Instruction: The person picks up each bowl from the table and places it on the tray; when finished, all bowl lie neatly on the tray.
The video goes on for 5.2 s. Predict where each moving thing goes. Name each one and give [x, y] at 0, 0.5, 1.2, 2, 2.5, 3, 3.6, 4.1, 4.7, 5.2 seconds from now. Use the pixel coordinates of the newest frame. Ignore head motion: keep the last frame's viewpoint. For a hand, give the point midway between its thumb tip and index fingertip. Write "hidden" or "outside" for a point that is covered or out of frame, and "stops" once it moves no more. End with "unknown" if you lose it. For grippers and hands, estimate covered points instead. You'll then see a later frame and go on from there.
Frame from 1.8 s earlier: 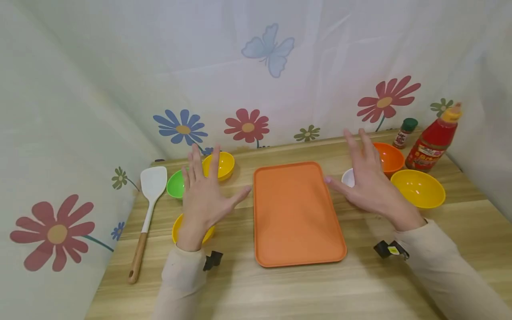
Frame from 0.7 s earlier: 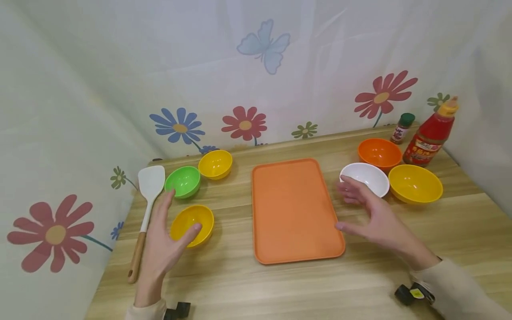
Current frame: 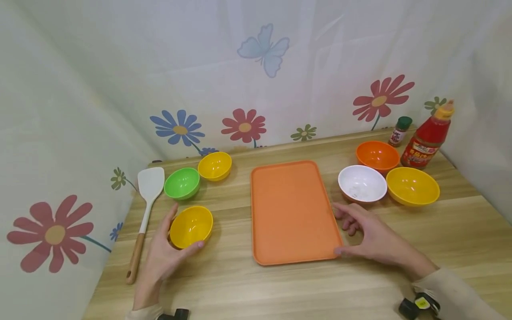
small yellow bowl: [191, 227] [191, 228] [195, 219] [236, 178] [269, 163] [292, 154] [306, 157] [307, 162] stops
left hand: [187, 219] [188, 225] [193, 217] [231, 179] [261, 164] [284, 156] [297, 157] [298, 163] [297, 161] [294, 150]

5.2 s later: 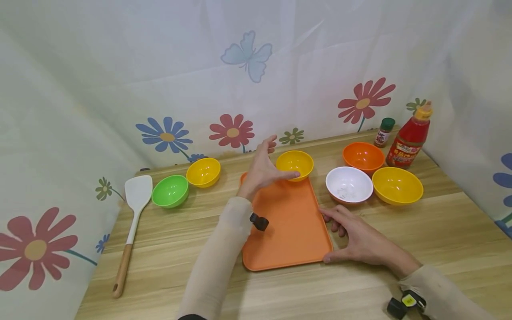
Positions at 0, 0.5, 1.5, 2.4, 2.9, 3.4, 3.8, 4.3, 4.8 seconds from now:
left hand: [282, 153] [276, 144] [231, 141] [170, 154] [158, 171] [161, 182] [165, 189] [165, 193] [162, 188]

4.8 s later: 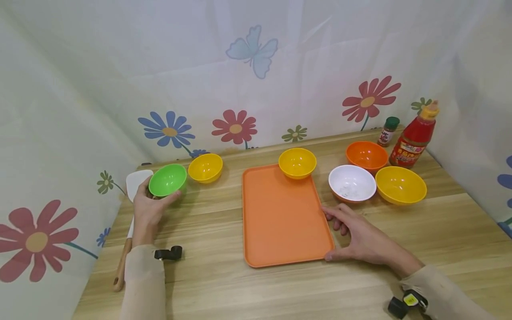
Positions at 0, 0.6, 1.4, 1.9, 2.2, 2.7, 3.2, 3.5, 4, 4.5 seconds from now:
small green bowl: [168, 180] [177, 165] [213, 158] [242, 155] [250, 157] [255, 165] [259, 168] stops
left hand: [163, 183] [175, 168] [208, 160] [236, 158] [244, 159] [249, 166] [252, 169] [252, 170] [251, 168] [244, 158]

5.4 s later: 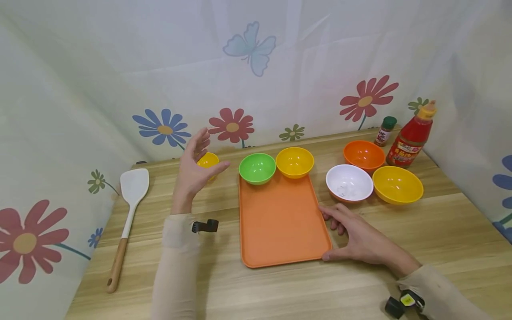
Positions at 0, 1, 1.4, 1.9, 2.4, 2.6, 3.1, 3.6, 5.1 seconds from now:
small yellow bowl: [203, 166] [203, 166] [202, 166] [202, 165] [202, 161] [205, 158] [216, 158] [232, 159] [274, 175]
left hand: [214, 145] [195, 161] [197, 165] [197, 165] [197, 161] [199, 159] [211, 158] [226, 160] [267, 175]

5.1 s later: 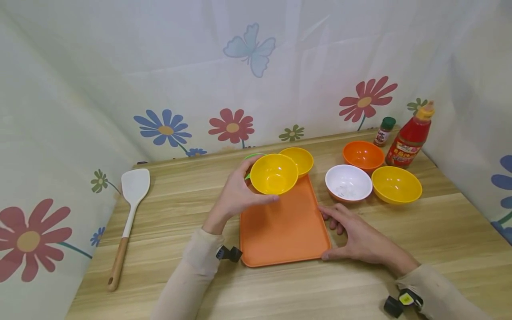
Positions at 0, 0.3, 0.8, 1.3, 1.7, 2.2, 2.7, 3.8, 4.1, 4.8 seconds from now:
small yellow bowl: [274, 174] [271, 178] [262, 188] [255, 197] [254, 201] stops
left hand: [267, 174] [265, 177] [256, 187] [248, 195] [247, 199] [246, 199] [239, 190] [237, 224] [242, 232] [244, 237]

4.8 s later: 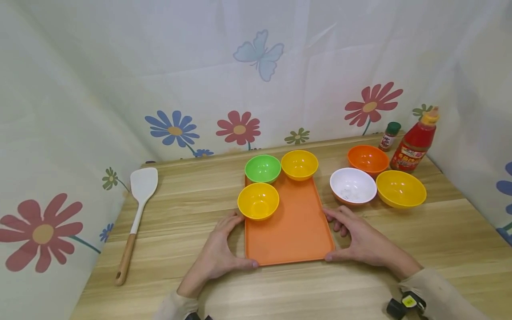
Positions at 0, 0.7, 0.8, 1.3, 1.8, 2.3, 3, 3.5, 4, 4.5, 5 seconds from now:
large yellow bowl: [402, 189] [402, 189] [402, 189] [402, 189] [402, 189] [402, 189] [402, 189] [402, 189] [401, 190] [404, 187] [396, 177]
right hand: [316, 230] [316, 230] [317, 229] [321, 222] [357, 189] [395, 174] [402, 178] [399, 185] [396, 188] [401, 187] [390, 175]

